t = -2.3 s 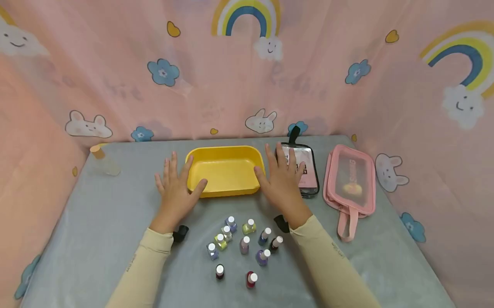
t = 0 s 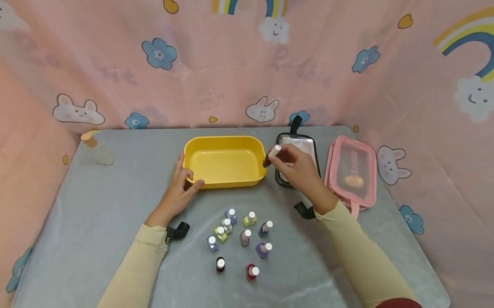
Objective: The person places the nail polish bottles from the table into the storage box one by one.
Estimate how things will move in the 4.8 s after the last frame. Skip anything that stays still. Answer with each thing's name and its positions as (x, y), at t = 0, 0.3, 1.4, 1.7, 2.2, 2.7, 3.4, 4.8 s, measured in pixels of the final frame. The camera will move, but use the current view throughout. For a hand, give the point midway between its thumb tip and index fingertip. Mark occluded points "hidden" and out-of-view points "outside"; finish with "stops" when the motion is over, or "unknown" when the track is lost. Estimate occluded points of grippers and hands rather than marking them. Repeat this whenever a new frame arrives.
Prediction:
dark brown nail polish bottle: (271, 157) (249, 159) (251, 170) stops
dark blue nail polish bottle: (265, 229) (265, 229) (265, 229) (265, 229) (267, 228) (262, 226) (257, 148) (254, 158)
right hand: (276, 157) (256, 158) (267, 168) (269, 205) (273, 217) (270, 221) (266, 146) (274, 223)

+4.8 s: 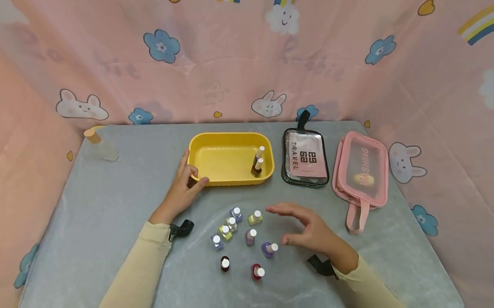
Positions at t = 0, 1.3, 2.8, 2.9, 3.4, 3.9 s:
purple nail polish bottle: (269, 250) (253, 155) (249, 167) stops
yellow-green nail polish bottle: (255, 218) (255, 218) (255, 218) (255, 218) (255, 217) (261, 140)
right hand: (281, 223) (259, 152) (261, 206) (261, 213) (261, 213) (266, 138)

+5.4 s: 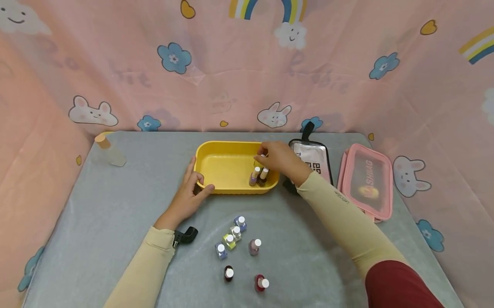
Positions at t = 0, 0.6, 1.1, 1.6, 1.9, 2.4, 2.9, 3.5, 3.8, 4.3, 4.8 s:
dusty pink nail polish bottle: (255, 247) (255, 247) (255, 241) (250, 164) (247, 169) (247, 176) stops
red nail polish bottle: (262, 283) (262, 283) (262, 283) (262, 283) (262, 283) (262, 283) (262, 283) (262, 283) (260, 284) (258, 276) (242, 167)
right hand: (264, 157) (260, 234) (258, 237) (255, 160) (251, 167) (250, 174) (252, 176) (265, 274) (267, 283) (265, 268) (249, 164)

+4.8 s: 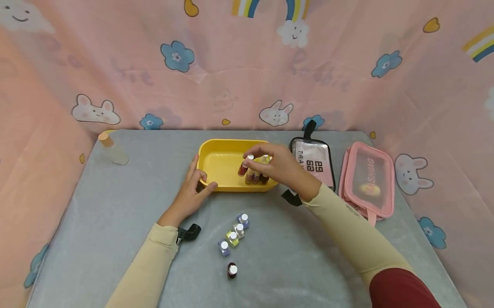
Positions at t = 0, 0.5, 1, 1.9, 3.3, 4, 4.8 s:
red nail polish bottle: (245, 165) (242, 170) (242, 174) stops
light blue nail polish bottle: (244, 221) (244, 221) (244, 221) (243, 220) (235, 176) stops
clear pale nail polish bottle: (239, 230) (239, 230) (239, 230) (239, 230) (239, 230) (239, 230) (234, 165)
right hand: (252, 162) (247, 167) (246, 171) (249, 220) (242, 173) (241, 237) (240, 162)

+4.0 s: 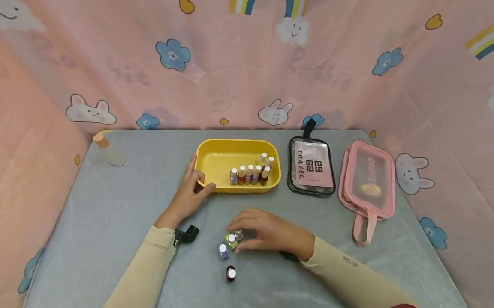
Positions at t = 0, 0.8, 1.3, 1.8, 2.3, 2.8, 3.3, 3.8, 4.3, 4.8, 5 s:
clear pale nail polish bottle: (238, 234) (232, 166) (226, 175) stops
yellow-green nail polish bottle: (231, 241) (231, 241) (231, 241) (231, 241) (231, 241) (231, 238) (259, 152) (256, 159) stops
right hand: (240, 239) (238, 163) (229, 172) (228, 171) (239, 222) (234, 235) (262, 149) (259, 157) (260, 158) (241, 260) (240, 274)

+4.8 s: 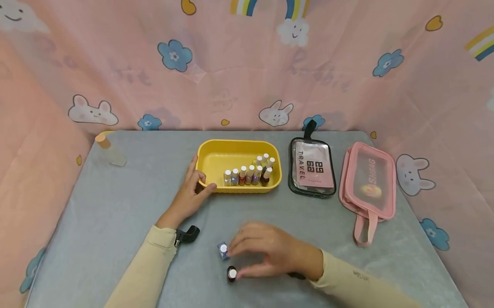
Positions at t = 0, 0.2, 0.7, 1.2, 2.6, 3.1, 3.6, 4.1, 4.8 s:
dark maroon nail polish bottle: (232, 274) (232, 274) (238, 257) (256, 146) (252, 161) (252, 161) hidden hidden hidden
light blue nail polish bottle: (223, 251) (223, 251) (223, 251) (223, 251) (223, 251) (223, 253) (243, 168) (245, 156) (244, 161)
right hand: (242, 260) (240, 274) (244, 253) (263, 146) (236, 233) (226, 253) (247, 162) (250, 150) (250, 161)

